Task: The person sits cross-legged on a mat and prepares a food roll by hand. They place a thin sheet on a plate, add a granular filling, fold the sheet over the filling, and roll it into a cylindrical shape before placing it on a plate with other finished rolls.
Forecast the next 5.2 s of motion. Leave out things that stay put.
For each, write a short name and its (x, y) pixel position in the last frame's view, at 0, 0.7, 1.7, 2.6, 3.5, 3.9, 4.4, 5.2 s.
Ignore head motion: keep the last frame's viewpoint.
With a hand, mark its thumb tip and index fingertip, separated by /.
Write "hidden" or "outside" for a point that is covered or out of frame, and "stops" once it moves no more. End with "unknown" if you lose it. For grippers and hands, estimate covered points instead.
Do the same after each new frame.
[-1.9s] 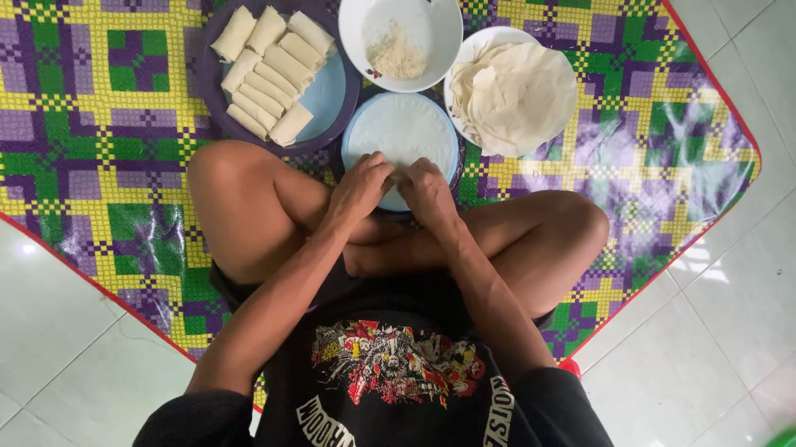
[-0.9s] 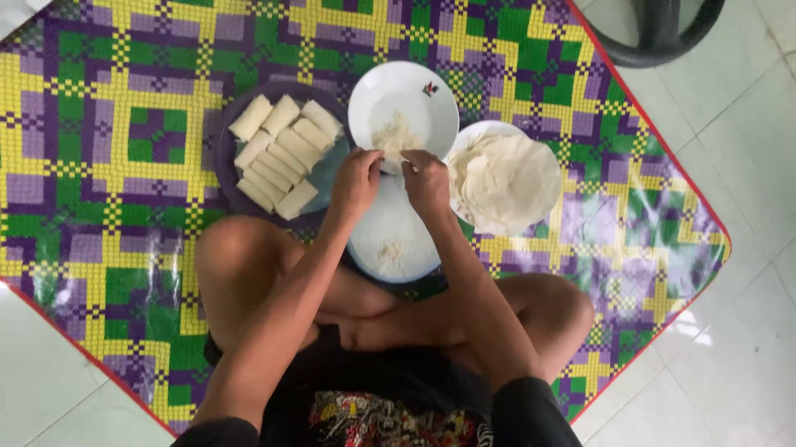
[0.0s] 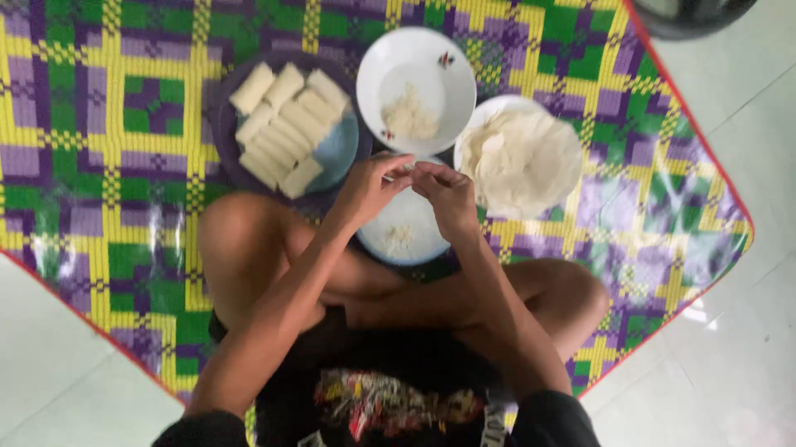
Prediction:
pale shredded filling: (399, 236) (404, 232) (400, 233) (398, 252) (406, 229) (406, 236) stops
left hand: (412, 181)/(417, 158) (394, 227)/(396, 225) (398, 233)/(387, 232) (375, 137)/(382, 131) (408, 229)/(405, 226) (399, 234)/(402, 228) (406, 240)/(394, 242) (403, 243)/(391, 242)
right hand: (418, 174)/(417, 168) (420, 229)/(409, 222) (410, 240)/(406, 237) (393, 149)/(393, 147) (415, 231)/(410, 229) (424, 237)/(412, 231) (414, 242)/(411, 237) (417, 238)/(416, 245)

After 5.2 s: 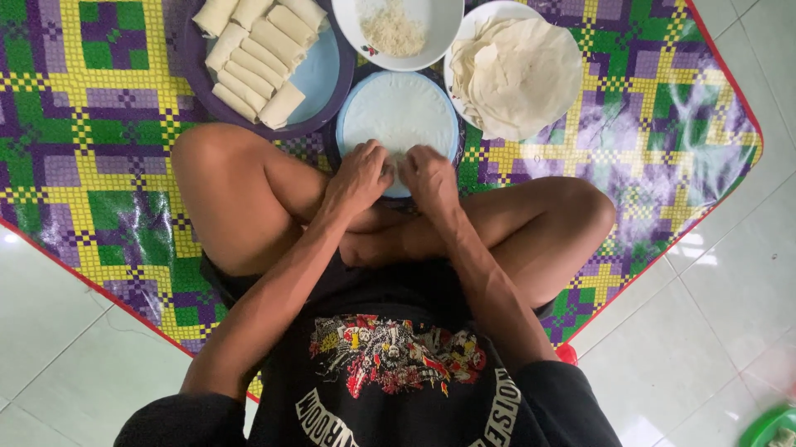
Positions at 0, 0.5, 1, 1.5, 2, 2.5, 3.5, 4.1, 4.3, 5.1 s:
pale shredded filling: (396, 165) (395, 164) (395, 162) (392, 161) (381, 155) (377, 161) (384, 172) (384, 172) (384, 172) (393, 157)
left hand: (394, 166)/(382, 166) (393, 162)/(387, 160) (384, 155)/(386, 156) (389, 156)/(385, 156) (376, 146)/(380, 139) (366, 143)/(369, 131) (380, 135)/(382, 131) (381, 59)/(390, 46) (379, 63)/(388, 49) (389, 157)/(391, 147)
right hand: (408, 158)/(407, 166) (399, 163)/(391, 156) (410, 158)/(399, 156) (403, 164)/(400, 163) (392, 154)/(389, 146) (385, 164)/(385, 168) (408, 129)/(404, 121) (416, 61)/(412, 60) (413, 58)/(407, 50) (412, 155)/(400, 152)

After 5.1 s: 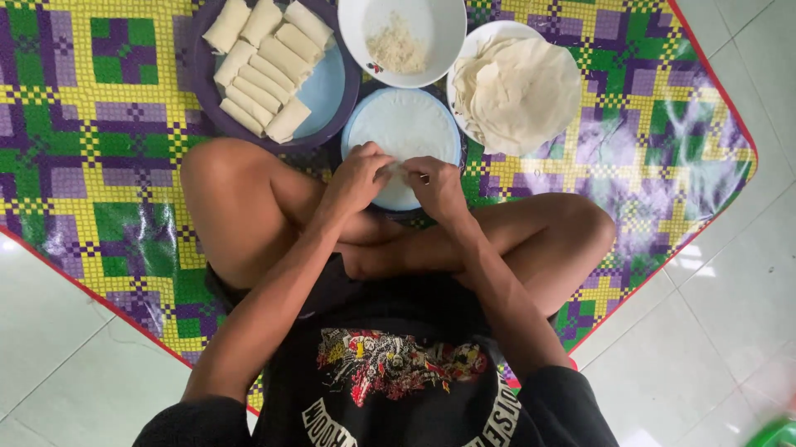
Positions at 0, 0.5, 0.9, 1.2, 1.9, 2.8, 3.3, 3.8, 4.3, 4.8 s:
pale shredded filling: (397, 173) (393, 175) (392, 183) (392, 183) (392, 183) (398, 199) (394, 202) (397, 196) (401, 194) (410, 182)
left hand: (392, 173)/(393, 164) (395, 172)/(387, 169) (390, 134)/(397, 123) (390, 90)/(394, 79) (383, 111)/(390, 100) (392, 200)/(388, 188) (389, 196)/(384, 190) (392, 198)/(388, 186) (402, 195)/(387, 192) (405, 184)/(401, 170)
right hand: (414, 171)/(402, 168) (402, 175)/(397, 169) (411, 145)/(409, 144) (411, 87)/(419, 79) (428, 103)/(420, 100) (410, 197)/(409, 191) (400, 199)/(403, 201) (410, 191)/(413, 195) (411, 198)/(410, 196) (422, 179)/(419, 167)

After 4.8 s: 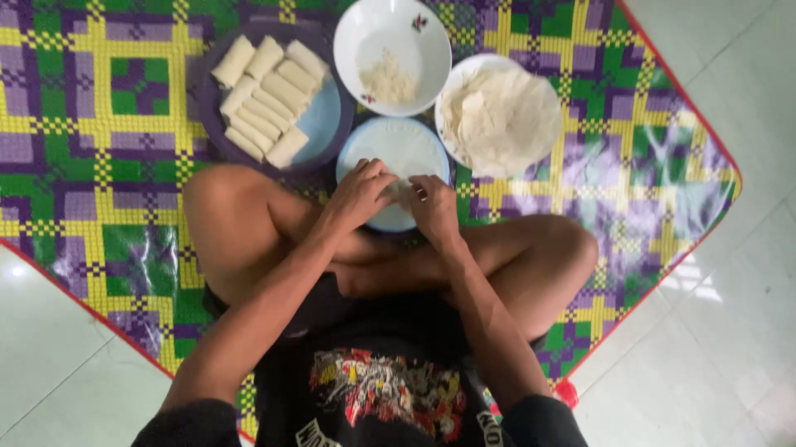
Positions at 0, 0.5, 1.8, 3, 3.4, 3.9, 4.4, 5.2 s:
pale shredded filling: (399, 195) (384, 214) (387, 209) (402, 214) (391, 207) (380, 211) stops
left hand: (395, 197)/(391, 185) (382, 106)/(384, 101) (380, 198)/(381, 197) (404, 217)/(395, 208) (385, 199)/(381, 199) (378, 180)/(379, 181) (378, 119)/(385, 114) (394, 179)/(400, 162)
right hand: (411, 193)/(409, 181) (404, 118)/(406, 112) (403, 202)/(391, 198) (412, 214)/(407, 201) (400, 208)/(394, 205) (404, 195)/(391, 191) (397, 130)/(401, 124) (400, 178)/(399, 170)

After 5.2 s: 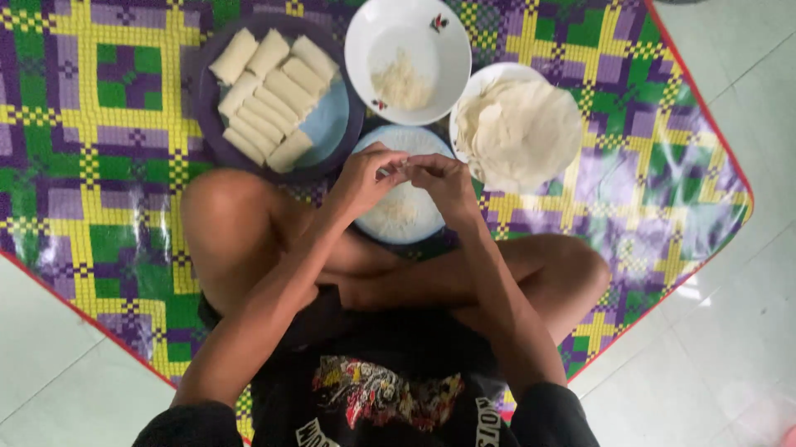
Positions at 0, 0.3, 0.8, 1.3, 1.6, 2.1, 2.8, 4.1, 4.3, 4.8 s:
pale shredded filling: (397, 212) (399, 220) (396, 231) (394, 224) (393, 221) (414, 229) (434, 228) (394, 220) stops
left hand: (404, 172)/(412, 154) (395, 204)/(394, 201) (396, 213)/(385, 214) (387, 218)/(385, 201) (386, 219)/(381, 201) (404, 224)/(399, 204) (419, 221)/(411, 217) (375, 213)/(384, 206) (384, 214)/(379, 209) (386, 211)/(383, 208)
right hand: (411, 171)/(409, 162) (408, 207)/(399, 199) (403, 211)/(399, 207) (404, 215)/(401, 205) (411, 213)/(410, 212) (431, 208)/(425, 202) (434, 214)/(427, 204) (408, 218)/(403, 208) (406, 219)/(402, 210) (403, 215)/(403, 218)

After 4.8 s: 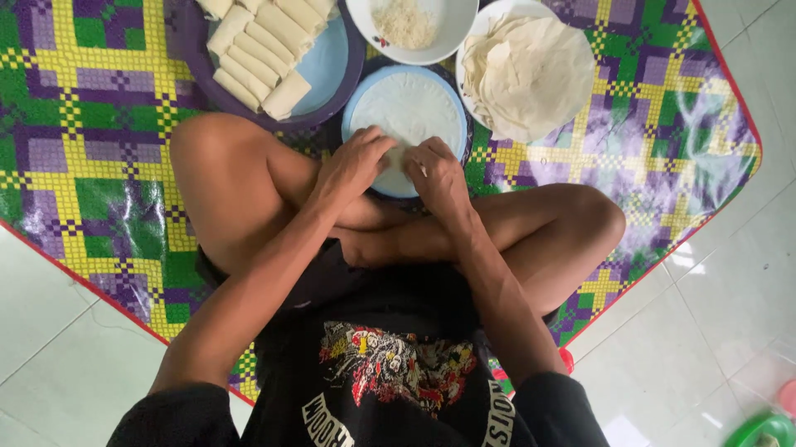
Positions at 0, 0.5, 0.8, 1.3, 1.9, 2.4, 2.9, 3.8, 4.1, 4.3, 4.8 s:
left hand: (389, 158)/(386, 155) (387, 146)/(378, 153) (385, 123)/(384, 120) (394, 50)/(400, 42) (412, 98)/(410, 96) (396, 153)/(393, 149) (380, 150)/(385, 144) (391, 150)/(390, 149) (392, 87)/(394, 83) (369, 25)/(373, 20) (389, 39)/(394, 23)
right hand: (408, 162)/(407, 166) (414, 147)/(411, 127) (425, 117)/(418, 101) (415, 57)/(415, 58) (413, 100)/(413, 93) (405, 155)/(403, 152) (401, 157)/(391, 153) (411, 160)/(410, 157) (420, 75)/(418, 65) (404, 26)/(403, 11) (418, 31)/(415, 21)

